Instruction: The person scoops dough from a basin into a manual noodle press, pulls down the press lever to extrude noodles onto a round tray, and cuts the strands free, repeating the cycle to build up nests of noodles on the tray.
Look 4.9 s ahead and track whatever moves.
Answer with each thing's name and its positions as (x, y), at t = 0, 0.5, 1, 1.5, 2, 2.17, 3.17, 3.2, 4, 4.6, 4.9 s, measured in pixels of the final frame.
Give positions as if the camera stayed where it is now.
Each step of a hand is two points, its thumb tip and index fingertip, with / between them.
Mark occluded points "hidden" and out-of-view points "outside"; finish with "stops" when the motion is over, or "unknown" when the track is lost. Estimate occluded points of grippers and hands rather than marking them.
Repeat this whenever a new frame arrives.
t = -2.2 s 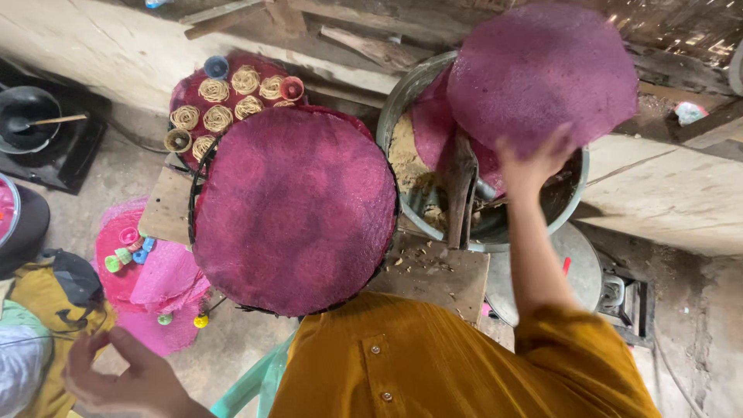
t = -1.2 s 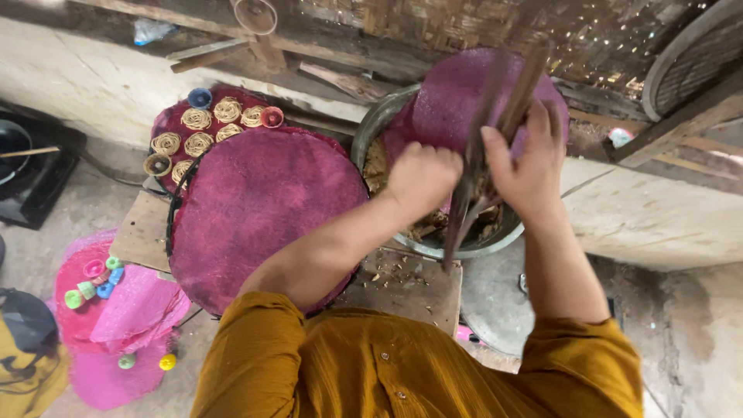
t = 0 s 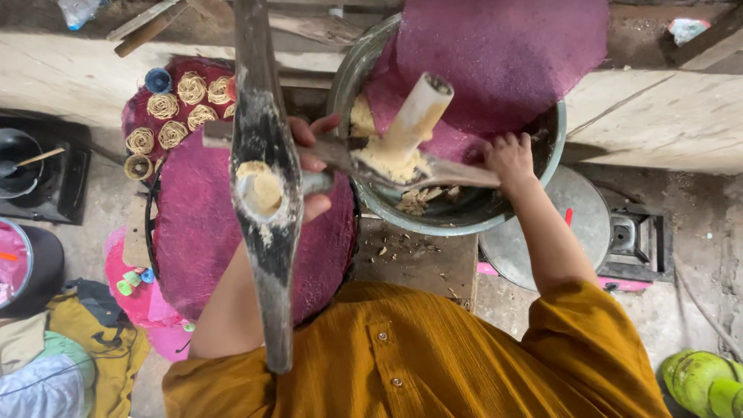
black wooden noodle press barrel half: (264, 186) (281, 188) (287, 193) (290, 191) (296, 185) (298, 186) (297, 189) (299, 189) (312, 198) (281, 222) (285, 219)
wooden press plunger with white piston: (392, 157) (373, 161) (373, 164) (373, 165) (379, 163) (379, 164) (380, 165) (380, 165) (364, 216) (352, 223) (353, 221)
long wooden dough spatula: (498, 184) (519, 173) (476, 193) (468, 187) (486, 183) (469, 191) hidden hidden (477, 171) (451, 177) (455, 188)
left hand: (331, 200)/(312, 169) (342, 198)/(320, 143) (337, 201)/(319, 137) (314, 183)/(327, 135) (331, 187)/(325, 134) (325, 179)/(323, 133) (330, 192)/(328, 138) (325, 187)/(330, 138) (336, 208)/(335, 189) (286, 198)/(304, 192) (304, 206)/(311, 189)
right hand: (485, 151)/(486, 141) (523, 186)/(526, 171) (498, 191)/(501, 192) (482, 196)/(480, 194) (499, 190)/(511, 192) (482, 194)/(476, 194) (449, 202)/(449, 203) (448, 202)/(447, 203) (495, 170)/(494, 163) (462, 187)/(468, 179) (446, 197)/(446, 190)

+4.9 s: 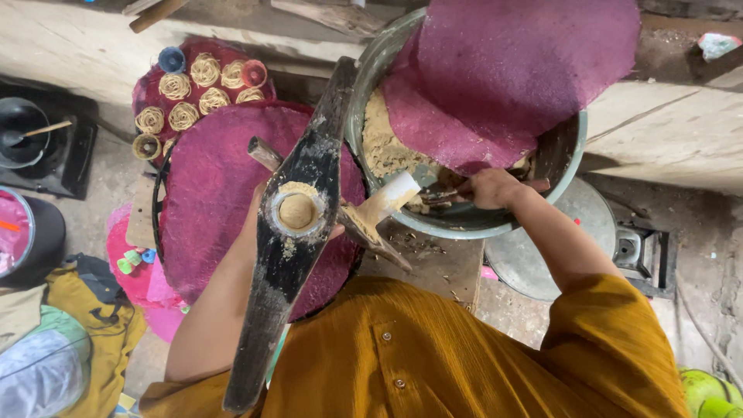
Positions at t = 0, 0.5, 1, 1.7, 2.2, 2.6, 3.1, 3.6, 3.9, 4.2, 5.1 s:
black wooden noodle press barrel half: (296, 214) (342, 195) (415, 182) (407, 155) (408, 157) (403, 157) (388, 138) (399, 139) (422, 149) (405, 143) (304, 136)
wooden press plunger with white piston: (363, 221) (385, 209) (440, 192) (424, 187) (425, 196) (421, 186) (414, 178) (423, 178) (427, 205) (422, 182) (386, 189)
long wooden dough spatula: (467, 193) (526, 187) (532, 148) (566, 91) (522, 137) (575, 121) (548, 113) (493, 154) (471, 152) (487, 154) hidden
left hand: (316, 202)/(324, 185) (367, 205)/(361, 180) (402, 192)/(406, 160) (394, 150)/(391, 133) (398, 153)/(396, 142) (393, 152)/(393, 137) (392, 135)/(387, 119) (400, 139)/(392, 119) (410, 144)/(409, 122) (399, 137)/(396, 123) (352, 146)/(356, 115)
right hand: (456, 200)/(456, 193) (551, 199)/(529, 182) (527, 164)/(521, 134) (514, 115)/(528, 103) (456, 164)/(447, 152) (507, 141)/(521, 129) (517, 124)/(533, 97) (488, 165)/(489, 154) (460, 161)/(476, 154) (476, 165)/(486, 155) (496, 177)/(506, 150)

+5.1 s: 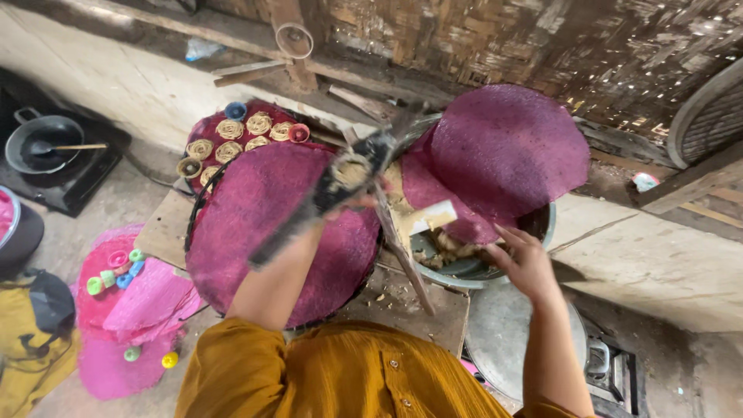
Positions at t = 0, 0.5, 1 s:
black wooden noodle press barrel half: (346, 176) (323, 238) (337, 230)
wooden press plunger with white piston: (401, 230) (433, 251) (351, 222)
left hand: (381, 191)/(388, 170) (346, 260)/(349, 218) (349, 248)/(344, 225)
right hand: (485, 246)/(493, 229) (472, 279)/(390, 254) (372, 295)/(375, 231)

